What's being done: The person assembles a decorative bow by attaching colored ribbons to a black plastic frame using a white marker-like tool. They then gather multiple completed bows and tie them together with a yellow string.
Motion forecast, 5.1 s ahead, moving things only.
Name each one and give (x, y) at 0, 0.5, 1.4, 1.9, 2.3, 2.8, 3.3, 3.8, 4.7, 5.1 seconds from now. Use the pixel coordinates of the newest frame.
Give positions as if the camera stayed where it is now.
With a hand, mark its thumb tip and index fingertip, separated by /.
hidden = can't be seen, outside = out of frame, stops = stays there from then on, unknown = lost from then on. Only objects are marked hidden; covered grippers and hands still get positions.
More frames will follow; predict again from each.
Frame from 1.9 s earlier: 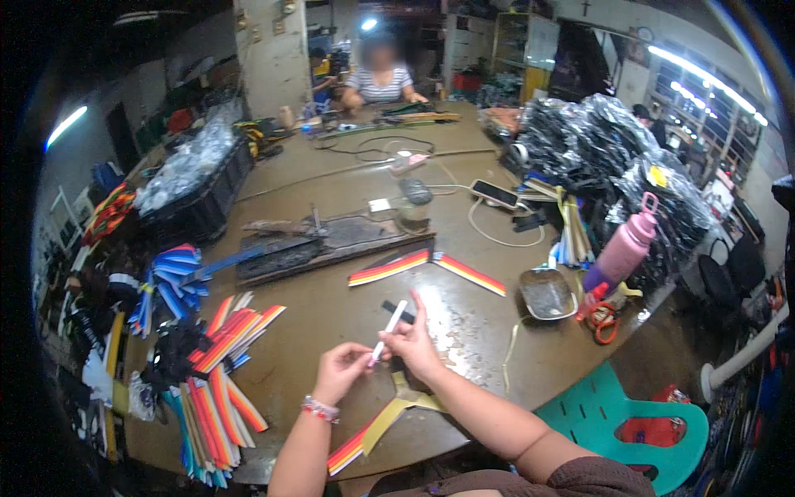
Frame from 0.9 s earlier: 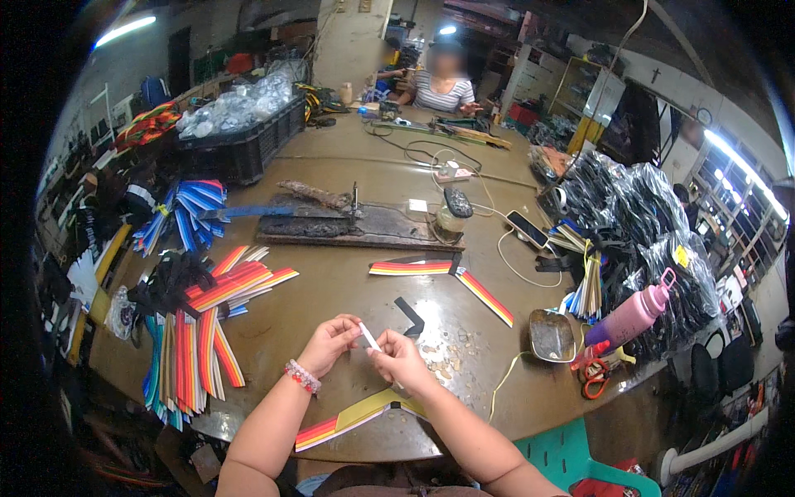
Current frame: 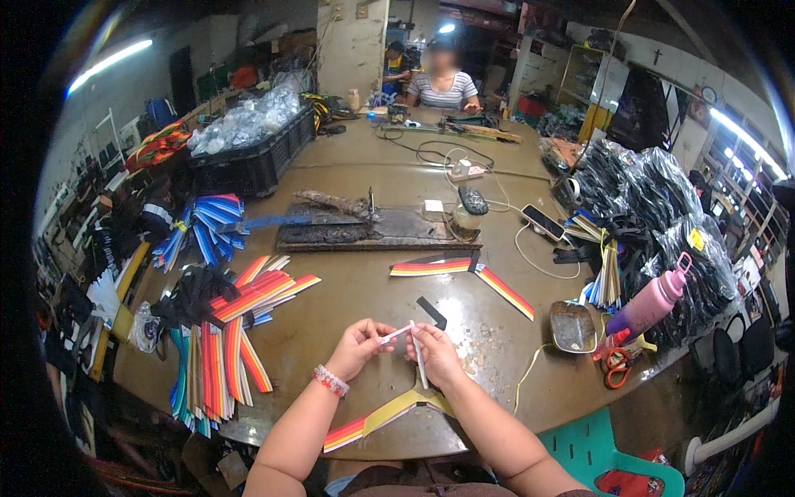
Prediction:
white marking pencil: (419, 355) (425, 366) (420, 357) (423, 369) (419, 366) (437, 350) (504, 321) (584, 307) (516, 418) (507, 419)
thin white paper strip: (395, 333) (390, 330) (389, 327) (381, 324) (378, 321) (325, 300) (140, 412) hidden hidden hidden
left hand: (383, 338)/(375, 339) (369, 332)/(365, 334) (348, 329)/(349, 329) (335, 326)/(346, 317) (331, 326)/(338, 322) (291, 311)/(304, 291) (142, 413)/(148, 418) (217, 394)/(215, 384) (417, 403)/(420, 397) (417, 406)/(417, 399)
right hand: (413, 326)/(413, 326) (417, 324)/(417, 324) (419, 323)/(420, 325) (427, 321)/(411, 322) (418, 327)/(409, 327) (445, 313)/(438, 316) (508, 301)/(506, 281) (607, 320)/(600, 313) (501, 407)/(491, 397) (494, 407)/(484, 397)

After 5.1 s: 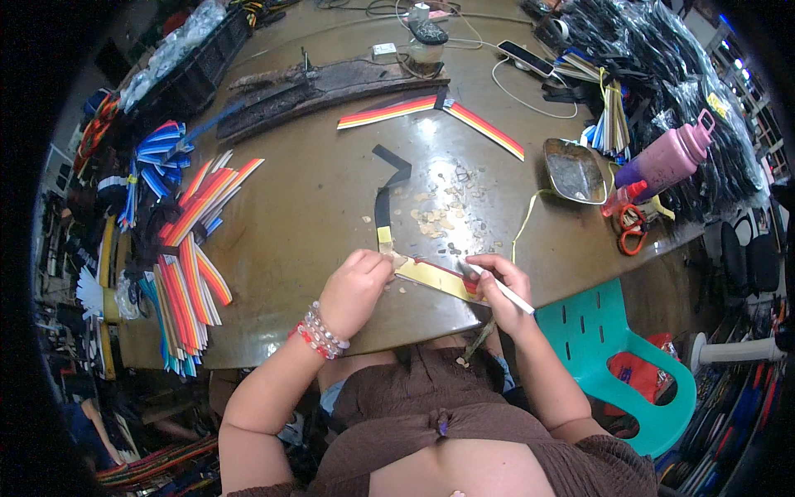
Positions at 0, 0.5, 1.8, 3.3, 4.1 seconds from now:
white marking pencil: (502, 288) (512, 293) (422, 279) (462, 108) (449, 255)
yellow Y-shaped template: (393, 258) (393, 260) (387, 259) (210, 179) (409, 230)
red-striped ribbon bow with black stem: (390, 262) (390, 262) (390, 262) (202, 185) (168, 222)
red-striped ribbon bow with black stem: (442, 102) (442, 102) (442, 102) (441, 101) (364, 257)
left hand: (389, 281)/(388, 271) (407, 288)/(393, 275) (351, 315)/(350, 305) (213, 226)/(200, 224) (431, 311)/(421, 287)
right hand: (484, 273)/(471, 261) (486, 277)/(480, 271) (399, 273)/(398, 253) (447, 97)/(436, 102) (408, 240)/(413, 232)

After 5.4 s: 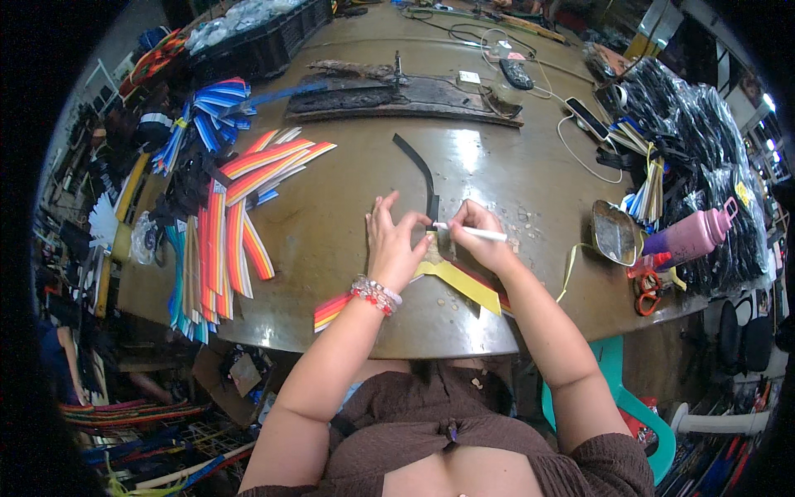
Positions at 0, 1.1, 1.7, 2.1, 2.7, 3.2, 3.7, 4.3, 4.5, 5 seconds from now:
white marking pencil: (475, 231) (535, 305) (504, 265) (452, 286) (393, 281) (576, 240) (613, 235) (620, 247) stops
yellow Y-shaped template: (432, 263) (428, 262) (431, 259) (429, 263) (445, 260) (425, 259) (429, 258) (542, 273) (659, 262) (680, 288)
left hand: (426, 239)/(420, 225) (480, 288)/(437, 268) (449, 269)/(436, 261) (381, 300)/(386, 287) (437, 341)/(415, 300) (408, 296)/(392, 271) (404, 266)/(392, 256) (403, 270)/(398, 263) stops
right hand: (447, 222)/(455, 225) (507, 292)/(509, 291) (476, 245)/(465, 243) (435, 265)/(437, 252) (369, 282)/(387, 282) (546, 243)/(549, 243) (613, 249)/(622, 237) (567, 307)/(570, 277) (654, 300)/(662, 283) (678, 281)/(679, 289)

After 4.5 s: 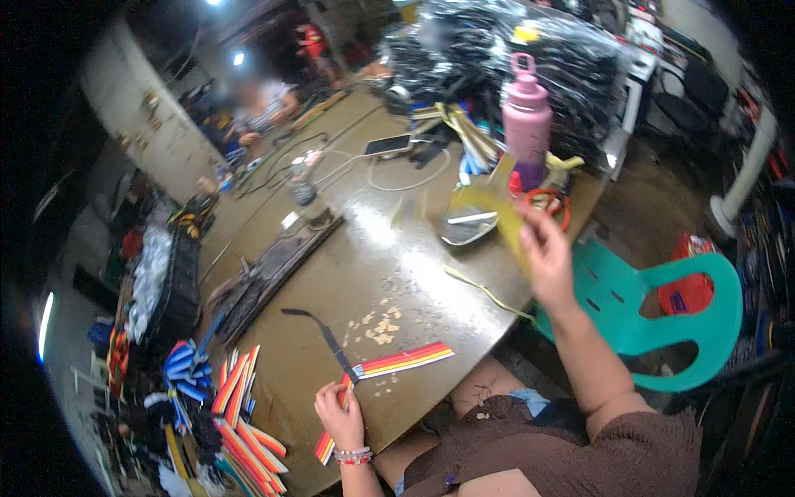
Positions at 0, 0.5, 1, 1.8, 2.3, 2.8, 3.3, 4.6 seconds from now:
yellow Y-shaped template: (494, 201) (585, 160) (576, 141) (430, 339) (440, 369) (438, 373) (426, 363) (601, 212)
stack of tan cardboard templates: (556, 174) (556, 174) (558, 170) (431, 373) (416, 398) (422, 396) (417, 391) hidden
left hand: (349, 392)/(342, 390) (354, 392)/(347, 387) (354, 393)/(346, 387) (320, 361)/(320, 357) (402, 362)/(395, 351) (420, 358)/(416, 348) (407, 354)/(401, 348) (360, 357)/(385, 337)
right hand: (524, 233)/(519, 210) (576, 157)/(587, 160) (570, 141)/(581, 132) (422, 347)/(405, 324) (456, 370)/(439, 348) (457, 381)/(451, 368) (444, 370)/(428, 355) (588, 242)/(590, 226)

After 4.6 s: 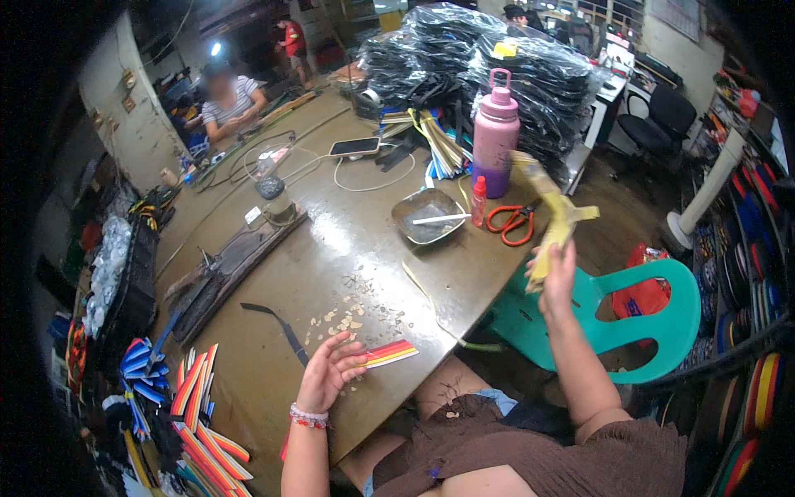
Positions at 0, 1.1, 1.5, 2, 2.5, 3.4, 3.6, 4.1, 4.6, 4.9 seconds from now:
yellow Y-shaped template: (562, 217) (516, 192) stops
red-striped ribbon bow with black stem: (320, 368) (184, 431) (176, 428) (198, 409) (323, 394) (333, 376) (255, 303) (325, 365) stops
bunch of red-striped ribbon bows: (191, 426) (191, 426) (191, 426) (191, 426) (191, 426) (191, 426) (191, 426) (191, 426) (183, 426) (157, 414)
left hand: (326, 353)/(349, 334) (196, 440)/(184, 446) (189, 433)/(179, 442) (214, 412)/(194, 418) (342, 412)/(312, 384) (339, 397)/(310, 376) (267, 340)/(242, 320) (210, 421)/(195, 424) (196, 435)/(182, 441) (182, 421)/(169, 434)
right hand: (548, 245)/(550, 231) (444, 266)/(434, 262) (444, 269)/(435, 266) (441, 275)/(432, 273) (358, 391)/(328, 349) (354, 392)/(334, 360) (339, 318)/(306, 280) (388, 351)/(372, 326) stops

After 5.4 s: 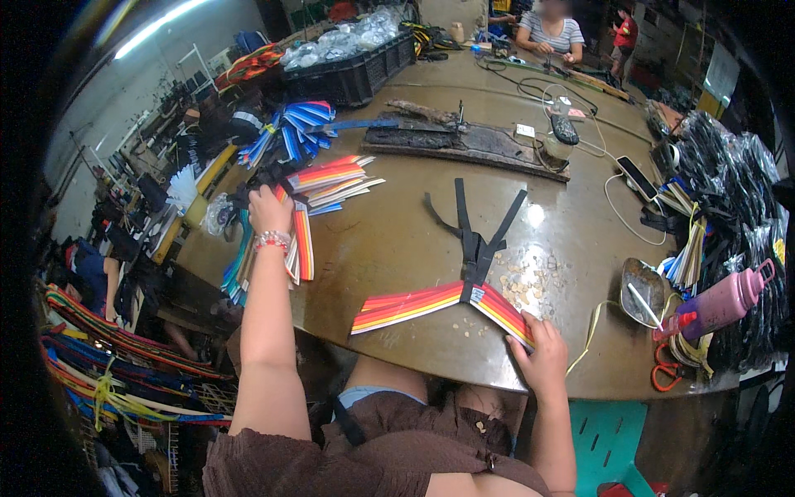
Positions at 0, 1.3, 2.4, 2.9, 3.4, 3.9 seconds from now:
bunch of red-striped ribbon bows: (283, 188) (268, 156) (316, 142) (383, 227) (476, 254) (477, 288)
left hand: (291, 198)/(268, 193) (276, 180)/(260, 173) (327, 176)/(308, 151) (378, 260)/(380, 220) (456, 274)/(444, 237) (336, 217)/(309, 196)
right hand: (510, 340)/(527, 314) (515, 339)/(529, 314) (443, 272)/(445, 200) (386, 282)/(407, 182) (515, 304)/(535, 264) (501, 346)/(518, 317)

